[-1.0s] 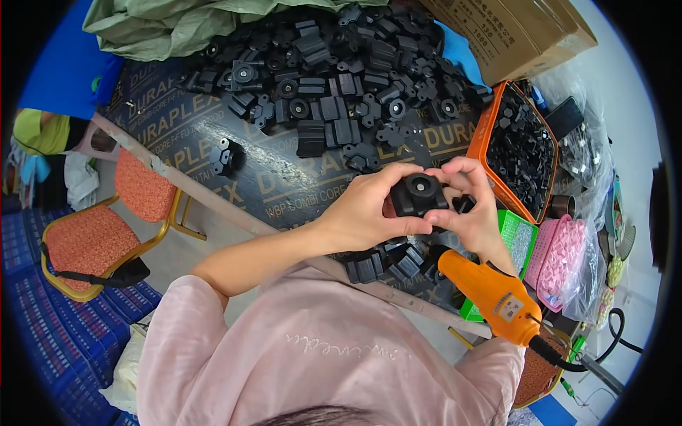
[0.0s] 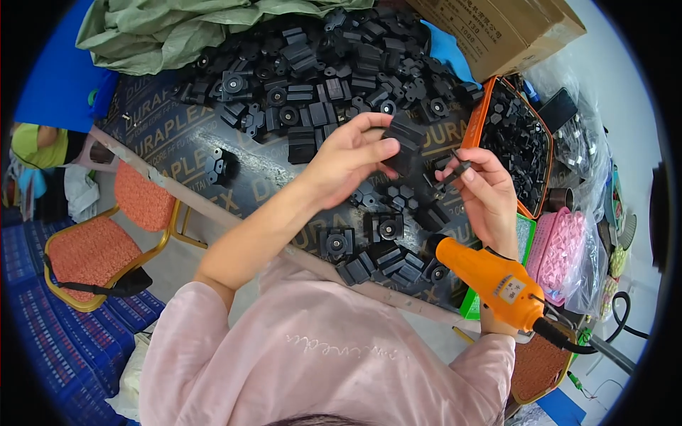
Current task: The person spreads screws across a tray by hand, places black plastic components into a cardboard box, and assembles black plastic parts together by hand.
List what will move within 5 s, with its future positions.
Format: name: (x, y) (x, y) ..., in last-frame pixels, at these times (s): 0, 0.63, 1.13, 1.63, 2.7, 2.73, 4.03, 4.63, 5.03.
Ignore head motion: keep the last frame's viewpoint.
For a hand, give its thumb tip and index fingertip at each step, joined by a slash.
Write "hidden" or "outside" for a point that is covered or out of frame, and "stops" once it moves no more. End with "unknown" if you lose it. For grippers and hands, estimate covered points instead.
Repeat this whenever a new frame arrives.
black plastic housing: (403, 145) (397, 169) (397, 171) (399, 180) (414, 220) stops
black plastic housing: (368, 197) hidden hidden hidden (369, 201) (367, 199) (379, 185) (399, 190) (387, 171)
small black plastic insert: (453, 174) (446, 184) (425, 189) (416, 189) hidden hidden hidden hidden hidden
small black plastic clips: hidden hidden hidden hidden hidden hidden (523, 140) (487, 157) (482, 161)
left hand: (398, 146)/(400, 130) (383, 137)/(406, 147) (398, 126)/(398, 159) (413, 145)/(407, 162) (349, 212)/(375, 180) (349, 210)/(373, 180) (388, 211)/(389, 146) (393, 218)/(397, 163) (358, 138)/(402, 167)
right hand: (464, 172)/(456, 154) (456, 194)/(455, 159) (447, 223)/(432, 216) (434, 202)/(424, 192) (433, 221)/(424, 193) (439, 209)/(432, 185) (532, 136)/(528, 135) (503, 151)/(495, 139) (490, 132)/(481, 128)

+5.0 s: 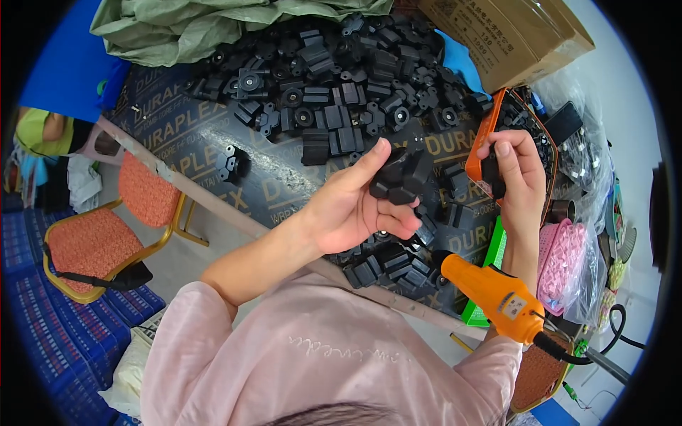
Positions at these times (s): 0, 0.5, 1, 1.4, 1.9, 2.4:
black plastic housing: (402, 176) (403, 169) (409, 207) (398, 234) (398, 248) (396, 243)
small black plastic clips: (491, 170) (472, 167) (478, 176) (480, 188) (477, 195) (473, 198)
left hand: (375, 143)/(415, 173) (390, 150)/(409, 154) (411, 228)/(421, 191) (394, 251)/(405, 213) (392, 261)/(407, 227) (391, 256)/(405, 220)
right hand: (501, 143)/(492, 138) (483, 149)/(480, 139) (477, 175)/(480, 149) (481, 189)/(480, 166) (475, 195)/(474, 172) (473, 197)/(471, 175)

